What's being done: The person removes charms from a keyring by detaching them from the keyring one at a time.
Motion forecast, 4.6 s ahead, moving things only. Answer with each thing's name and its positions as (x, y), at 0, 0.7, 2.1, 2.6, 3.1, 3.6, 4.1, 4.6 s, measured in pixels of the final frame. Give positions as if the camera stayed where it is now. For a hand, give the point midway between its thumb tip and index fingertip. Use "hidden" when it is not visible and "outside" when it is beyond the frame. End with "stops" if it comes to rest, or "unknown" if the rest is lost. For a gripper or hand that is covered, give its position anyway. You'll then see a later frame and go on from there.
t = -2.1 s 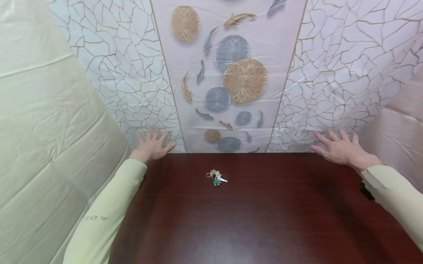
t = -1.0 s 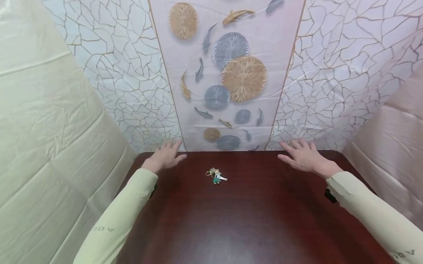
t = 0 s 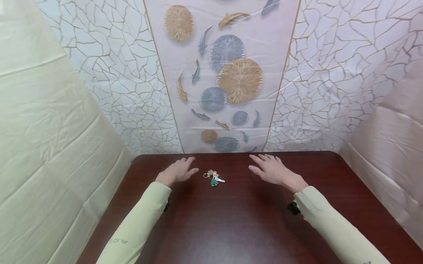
gold keyring with multicolored charm: (211, 175) (211, 175) (213, 175) (212, 175) (213, 177) (216, 181) (222, 176) (223, 173)
green charm: (214, 183) (214, 183) (215, 183) (215, 185) (216, 182) (221, 181) (226, 180) (233, 180)
left hand: (200, 163) (211, 168) (214, 177) (213, 178) (212, 178) (218, 176) (224, 173) (224, 166)
right hand: (254, 160) (237, 171) (217, 181) (218, 183) (220, 184) (224, 181) (231, 172) (231, 170)

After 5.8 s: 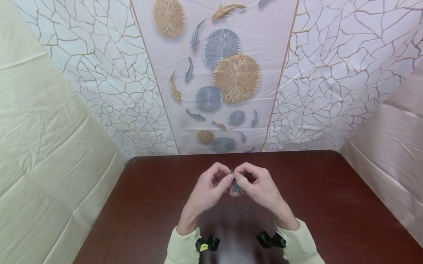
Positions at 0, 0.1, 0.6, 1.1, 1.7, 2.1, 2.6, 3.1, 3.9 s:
gold keyring with multicolored charm: (233, 184) (234, 184) (236, 184) (233, 192) (234, 197) (235, 197) (237, 199) (237, 179) (237, 187)
left hand: (236, 177) (236, 175) (240, 179) (239, 180) (241, 181) (240, 183) (242, 186) (238, 183) (240, 187)

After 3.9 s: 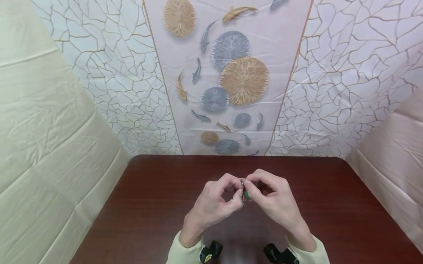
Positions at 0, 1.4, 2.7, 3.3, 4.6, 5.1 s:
gold keyring with multicolored charm: (243, 190) (241, 207) (238, 201) (234, 206) (237, 203) (240, 205)
green charm: (247, 196) (247, 202) (252, 196) (251, 200) (254, 199) (257, 198)
left hand: (245, 191) (244, 186) (240, 184) (236, 190) (242, 188) (243, 187)
right hand: (248, 184) (248, 191) (245, 192) (242, 198) (245, 196) (247, 195)

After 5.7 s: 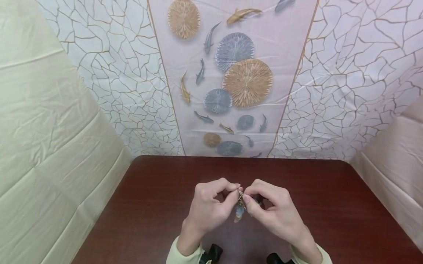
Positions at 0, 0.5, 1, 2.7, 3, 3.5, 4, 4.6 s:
gold keyring with multicolored charm: (239, 208) (237, 210) (236, 207) (231, 203) (230, 201) (233, 203) (232, 206) (231, 206)
green charm: (258, 202) (254, 202) (255, 200) (244, 208) (250, 204) (268, 203) (286, 209) (298, 214)
right hand: (248, 199) (245, 200) (247, 199) (246, 198) (253, 194) (269, 193) (285, 200) (296, 203)

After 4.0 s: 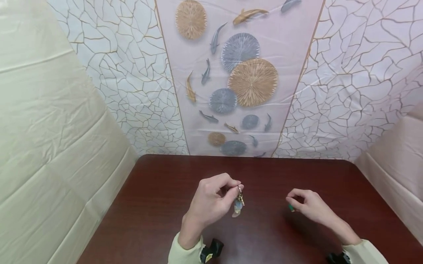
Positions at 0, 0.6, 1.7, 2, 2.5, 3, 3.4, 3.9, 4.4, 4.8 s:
green charm: (291, 208) (303, 213) (306, 214) stops
right hand: (290, 199) (301, 203) (303, 203) (299, 196) (288, 191) (272, 190) (259, 188) (246, 191) (243, 196) (243, 193)

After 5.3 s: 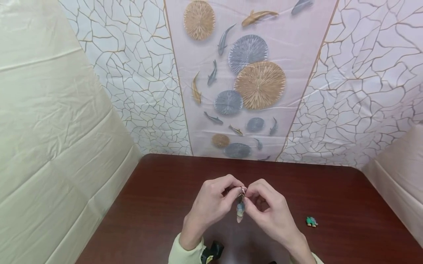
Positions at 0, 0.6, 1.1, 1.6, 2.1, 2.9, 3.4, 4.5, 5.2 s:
gold keyring with multicolored charm: (241, 206) (239, 203) (242, 206) (248, 210) (253, 211) (257, 209) (260, 213) (262, 215) (266, 217)
left hand: (247, 188) (246, 185) (249, 186) (252, 185) (257, 190) (257, 201) (260, 202) (256, 207) (258, 206)
right hand: (249, 198) (247, 195) (251, 197) (254, 197) (262, 198) (260, 200) (264, 202) (265, 202) (268, 201)

